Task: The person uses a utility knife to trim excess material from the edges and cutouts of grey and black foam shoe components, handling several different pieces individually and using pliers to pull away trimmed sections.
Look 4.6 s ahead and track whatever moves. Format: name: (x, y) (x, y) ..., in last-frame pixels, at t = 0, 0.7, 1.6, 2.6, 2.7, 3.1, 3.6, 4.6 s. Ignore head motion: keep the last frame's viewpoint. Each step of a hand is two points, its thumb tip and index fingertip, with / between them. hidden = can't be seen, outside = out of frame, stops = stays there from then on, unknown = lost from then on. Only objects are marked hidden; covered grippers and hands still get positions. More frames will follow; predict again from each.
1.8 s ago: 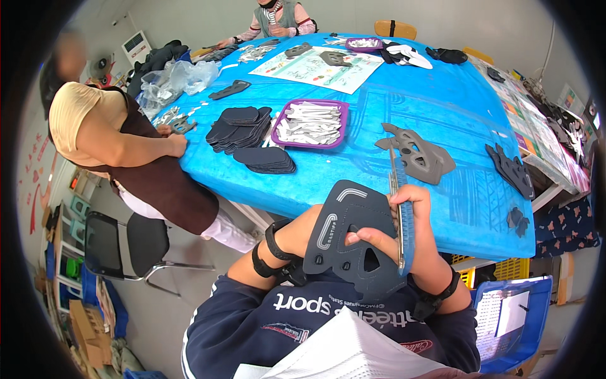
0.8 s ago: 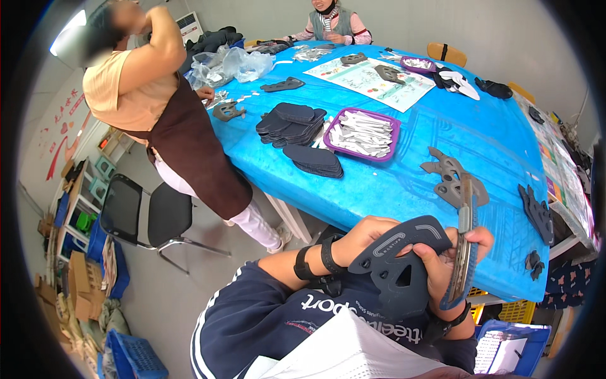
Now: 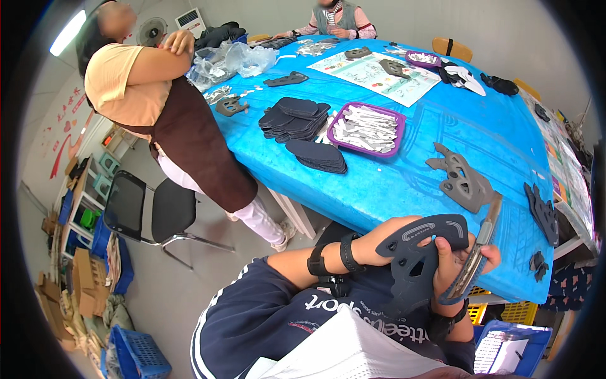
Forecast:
black and grey foam shoe panel: (419, 254) (424, 205) (416, 201) (420, 214) (421, 211) (419, 212) (392, 204) (425, 195)
blue utility knife: (474, 256) (489, 269) (481, 274) (461, 271) (462, 272) (471, 274) (575, 270) (521, 257)
left hand: (429, 243)/(434, 230) (424, 201)/(413, 194) (425, 193)/(418, 189) (430, 205)/(422, 200) (431, 204)/(423, 197) (429, 203)/(423, 193) (400, 190)/(400, 173) (415, 188)/(412, 184)
right hand: (436, 240)/(479, 245) (480, 297)/(503, 263) (476, 283)/(493, 265) (451, 272)/(464, 254) (452, 274)/(465, 255) (459, 279)/(479, 260) unknown

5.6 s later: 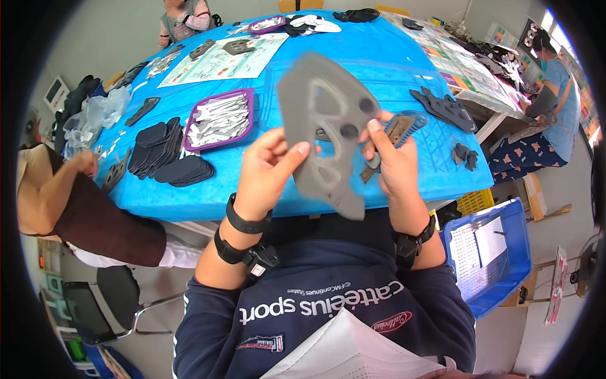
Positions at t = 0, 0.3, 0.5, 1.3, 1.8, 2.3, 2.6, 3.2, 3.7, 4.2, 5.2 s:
black and grey foam shoe panel: (327, 128) (282, 107) (297, 105) (246, 110) (310, 163) (315, 166) (328, 175) (321, 176) (320, 181) (320, 178) (317, 168)
blue utility knife: (395, 140) (407, 191) (336, 219) (384, 216) (370, 170) (364, 174) (362, 179) (426, 180) (392, 185) (383, 168) (455, 162)
left hand: (302, 146)/(305, 127) (281, 156)/(278, 136) (288, 162)/(283, 146) (253, 150)/(249, 132) (287, 173)/(298, 150) (298, 172)/(303, 133) (325, 185)/(327, 159) (314, 187)/(326, 177) (312, 201)/(321, 193) (310, 198)/(319, 194) (288, 179)/(293, 166)
right hand: (373, 122)/(372, 112) (364, 176)/(376, 126) (340, 207)/(318, 156) (363, 178)/(397, 128) (348, 157)/(350, 143) (341, 161)/(348, 157) (342, 168)/(346, 163) (455, 187)/(429, 157) (392, 186)/(388, 173) (380, 174)/(384, 157) (450, 142)/(465, 131)

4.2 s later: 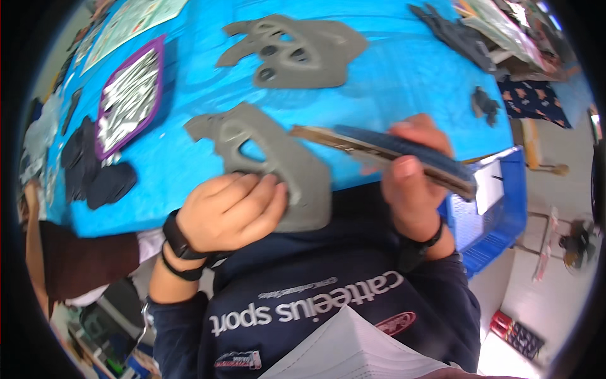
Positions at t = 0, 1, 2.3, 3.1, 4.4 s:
black and grey foam shoe panel: (275, 161) (270, 137) (268, 141) (207, 134) (208, 105)
blue utility knife: (388, 154) (494, 143) (546, 34) (290, 160) (394, 76)
left hand: (263, 196)/(275, 193) (228, 165)/(230, 146) (248, 157)/(225, 85) (185, 147)/(178, 69) (173, 99)/(175, 46)
right hand: (383, 167)/(390, 133) (500, 112)/(519, 98) unknown

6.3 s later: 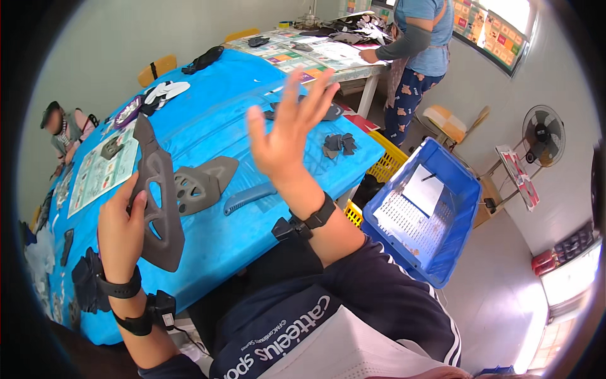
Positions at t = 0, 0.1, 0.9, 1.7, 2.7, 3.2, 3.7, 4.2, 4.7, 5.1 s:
black and grey foam shoe panel: (158, 199) (159, 201) (188, 253) (195, 248) (167, 251) (197, 250) (195, 247) (195, 251) stops
blue utility knife: (260, 190) (260, 190) (241, 191) (226, 229) (234, 230) (234, 238) (232, 239) (238, 241) (241, 253) (236, 248)
left hand: (142, 193)/(137, 174) (143, 197)/(138, 178) (175, 246)/(170, 229) (188, 265)/(180, 260) (179, 261)/(176, 267) (199, 260)/(194, 262) (200, 259)/(196, 263) (196, 266)/(194, 268) (198, 270)/(192, 273) (199, 271)/(193, 274)
right hand: (250, 115)/(282, 74) (238, 135)/(253, 92) (253, 193)/(238, 181) (233, 244)/(227, 213) (230, 233)/(228, 213) (227, 239)/(224, 222) (218, 242)/(215, 228) (216, 242)/(215, 230) (214, 259)/(207, 243) (213, 258)/(202, 237)

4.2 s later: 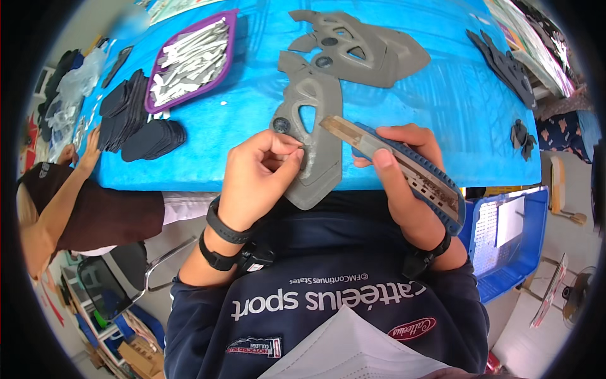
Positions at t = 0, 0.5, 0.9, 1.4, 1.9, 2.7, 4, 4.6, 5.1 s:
black and grey foam shoe panel: (311, 133) (313, 134) (314, 136) (314, 145) (315, 144) (319, 138) (317, 145) stops
blue utility knife: (398, 169) (380, 171) (374, 155) (371, 134) (384, 153) (379, 150) (380, 159) (384, 161) (384, 169)
left hand: (300, 155)/(293, 155) (298, 162)/(288, 163) (299, 164)/(288, 166) (301, 163)/(287, 162) (299, 166)/(287, 168) (302, 165)/(289, 166) (298, 167)/(286, 168) unknown
right hand: (374, 156)/(379, 133) (348, 173)/(355, 145) (350, 174)/(352, 131) (330, 153)/(344, 110) (334, 171)/(331, 134) (333, 166)/(331, 137) (334, 169)/(327, 143) (336, 170)/(330, 143) (331, 172)/(327, 147)

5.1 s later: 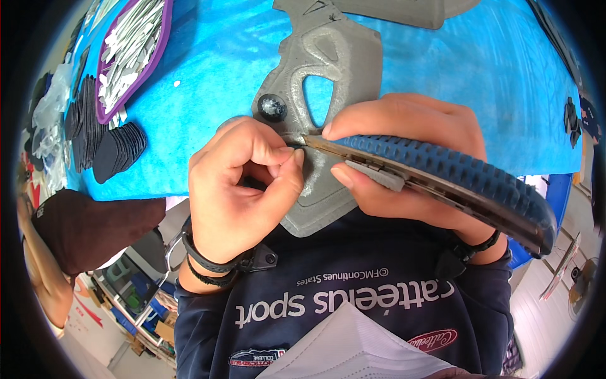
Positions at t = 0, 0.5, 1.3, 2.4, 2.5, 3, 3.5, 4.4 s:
black and grey foam shoe panel: (321, 126) (319, 127) (324, 127) (323, 131) (321, 130) (328, 164) (304, 175) (311, 177)
blue utility knife: (436, 180) (426, 217) (386, 243) (389, 245) (402, 241) (549, 219) (398, 142) (397, 169)
left hand: (297, 159)/(278, 166) (299, 160)/(278, 166) (301, 162)/(274, 167) (301, 161)/(275, 166) (301, 160)/(277, 166) (294, 165)/(296, 156) (293, 157)/(294, 143) (276, 159)/(276, 137)
right hand: (347, 179)/(338, 140) (349, 187)/(362, 137) (335, 202)/(346, 168) (334, 203)/(352, 177) (339, 209)/(361, 172) (467, 283)/(479, 204) (351, 202)/(314, 171) (350, 200)/(323, 180)

